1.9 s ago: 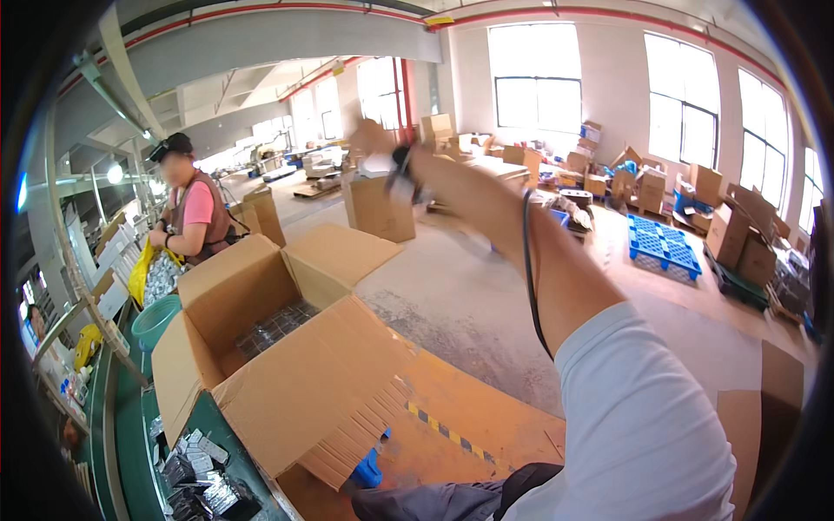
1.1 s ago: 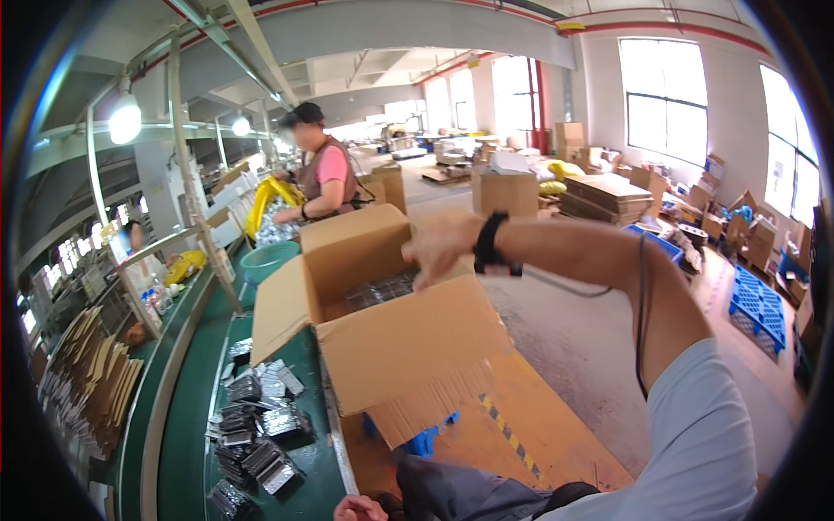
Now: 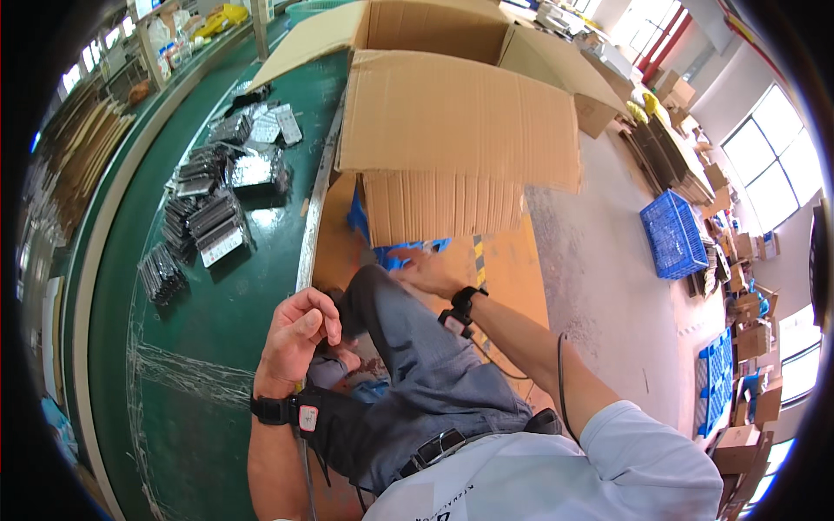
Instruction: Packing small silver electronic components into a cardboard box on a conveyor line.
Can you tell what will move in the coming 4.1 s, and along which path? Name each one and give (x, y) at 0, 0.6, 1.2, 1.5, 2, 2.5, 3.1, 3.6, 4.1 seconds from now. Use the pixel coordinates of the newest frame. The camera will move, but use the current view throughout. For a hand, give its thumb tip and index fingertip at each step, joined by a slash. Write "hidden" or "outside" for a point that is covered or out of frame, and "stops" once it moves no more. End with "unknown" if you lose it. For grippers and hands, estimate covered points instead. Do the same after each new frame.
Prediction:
large open cardboard box: (443, 104) (443, 104) (443, 104) (447, 78) (441, 82) (447, 81) (444, 68) (443, 69) (445, 62)
left hand: (315, 309)/(331, 312) (328, 325)/(336, 324) (363, 124)/(358, 85) (398, 113)/(395, 70) (400, 149)/(380, 102) (403, 146)/(383, 98) (401, 145)/(389, 101) (402, 145)/(388, 99) (402, 139)/(394, 93)
right hand: (395, 285)/(389, 268) (444, 326)/(436, 314) (527, 11)/(532, 10) (464, 56)/(463, 50) (428, 97)/(422, 94) (441, 129)/(443, 113) (427, 138)/(425, 116) (412, 137)/(392, 116) (382, 139)/(363, 112)

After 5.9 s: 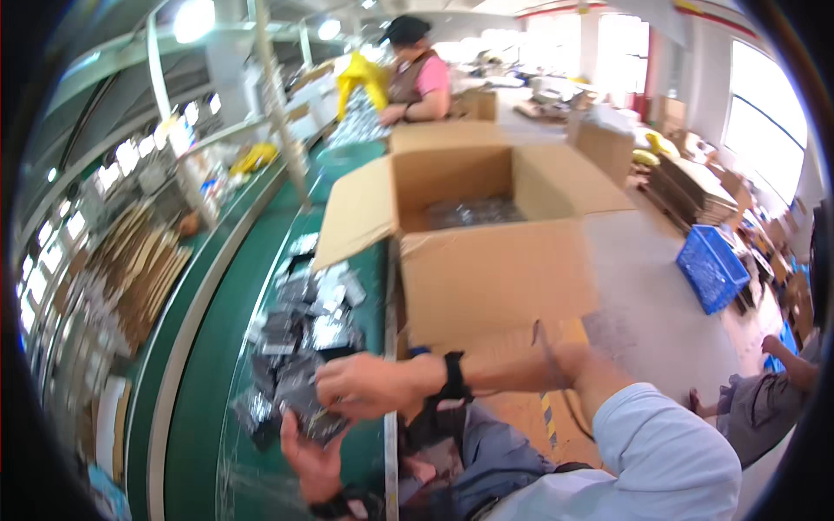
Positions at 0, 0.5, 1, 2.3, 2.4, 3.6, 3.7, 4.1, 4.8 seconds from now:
bundle of wrapped silver components: (306, 393) (272, 416) (325, 425) (306, 404) stops
thin yellow rubber band: (314, 396) (384, 446) (447, 480) (414, 436) (414, 435) hidden hidden hidden hidden
left hand: (280, 415)/(298, 393) (259, 413)/(256, 399) (327, 447)/(315, 408) (415, 444)/(420, 438) (413, 445)/(412, 440) (441, 273)/(439, 231) (449, 260)/(445, 215) (467, 301)/(457, 251) (469, 300)/(455, 252)
right hand: (340, 410)/(337, 401) (403, 487)/(396, 480) (459, 478)/(455, 473) (420, 432)/(419, 432) (419, 431)/(417, 430) (497, 182)/(499, 173) (487, 162)/(487, 154) (475, 220)/(475, 209) (464, 262)/(456, 235)

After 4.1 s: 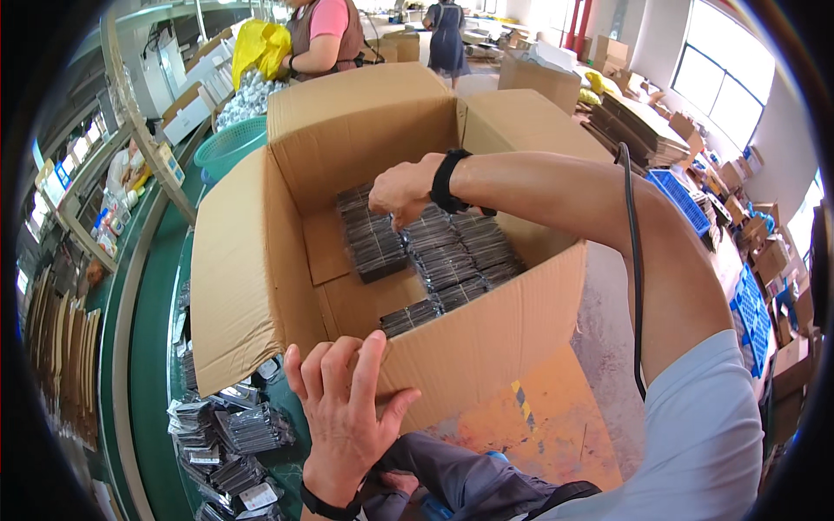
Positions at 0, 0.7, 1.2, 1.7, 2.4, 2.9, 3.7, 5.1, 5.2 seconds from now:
large open cardboard box: (404, 254) (398, 257) (407, 260) (417, 275) stops
bundle of wrapped silver components: (379, 258) (372, 262) (307, 215) outside outside outside (153, 500) (199, 489) (199, 489)
thin yellow rubber band: hidden hidden (330, 210) (313, 514) outside hidden hidden hidden hidden
left hand: (411, 394)/(380, 337) (414, 391)/(377, 338) (410, 378)/(361, 320) outside/(261, 489) outside outside (176, 500)/(144, 485) (175, 470)/(166, 461) (228, 513)/(218, 496)
right hand: (400, 229)/(398, 211) (394, 284)/(377, 246) (333, 250)/(322, 184) outside/(273, 490) outside outside outside outside outside

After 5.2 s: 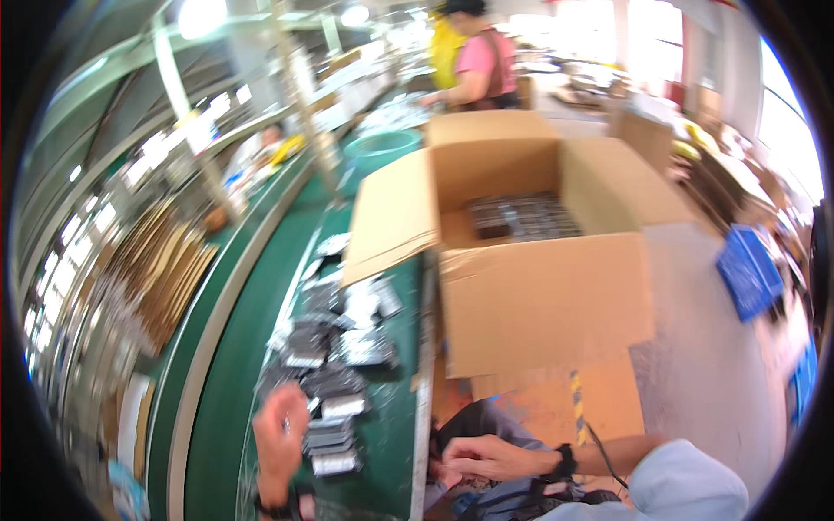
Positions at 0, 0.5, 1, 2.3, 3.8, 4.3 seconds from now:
large open cardboard box: (521, 247) (521, 247) (521, 247) (527, 240) (510, 234) (523, 247)
bundle of wrapped silver components: (490, 220) (490, 220) (490, 220) (490, 220) (478, 240) (467, 190)
thin yellow rubber band: hidden (415, 475) (216, 458) hidden hidden hidden
left hand: (301, 405)/(298, 392) (420, 478)/(418, 472) (205, 450)/(206, 467) (503, 311)/(484, 265) (507, 325)/(481, 289) (497, 294)/(461, 242)
right hand: (451, 467)/(450, 468) (425, 477)/(421, 480) (459, 476)/(456, 474) (532, 182)/(532, 177) (496, 252)/(489, 232) (484, 228)/(472, 181)

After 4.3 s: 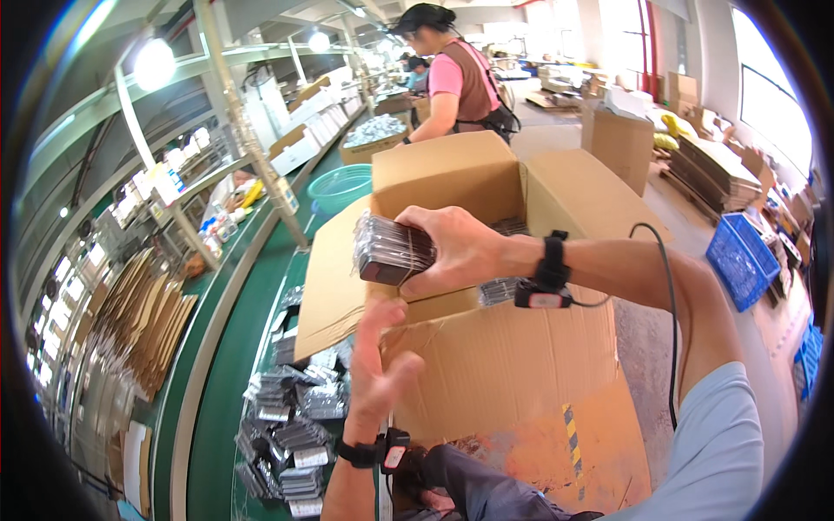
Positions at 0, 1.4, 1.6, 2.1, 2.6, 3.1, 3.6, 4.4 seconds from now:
bundle of wrapped silver components: (394, 251) (269, 446) (290, 442) (280, 453) stops
thin yellow rubber band: (407, 249) hidden hidden (349, 495) (339, 513) outside hidden hidden
left hand: (428, 362)/(395, 305) (286, 460)/(252, 431) (295, 465)/(275, 425) (355, 511)/(340, 492) outside/(334, 516) outside (216, 503)/(185, 483) (592, 436)/(589, 396)
right hand: (415, 291)/(404, 237) outside outside (356, 490)/(358, 492) (350, 514)/(344, 511) outside (506, 169)/(497, 140) (441, 186)/(431, 176)

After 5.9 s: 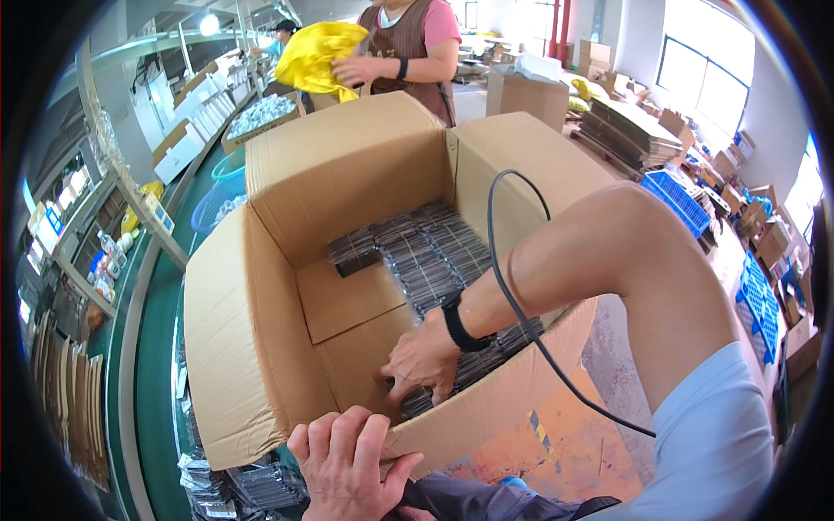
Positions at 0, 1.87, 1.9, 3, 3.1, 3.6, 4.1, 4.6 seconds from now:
large open cardboard box: (397, 293) (424, 337) stops
bundle of wrapped silver components: (418, 397) outside outside outside outside outside outside hidden
left hand: (414, 457)/(387, 419) outside/(276, 511) outside outside outside outside unknown
right hand: (440, 403)/(398, 405) outside outside outside outside outside outside outside

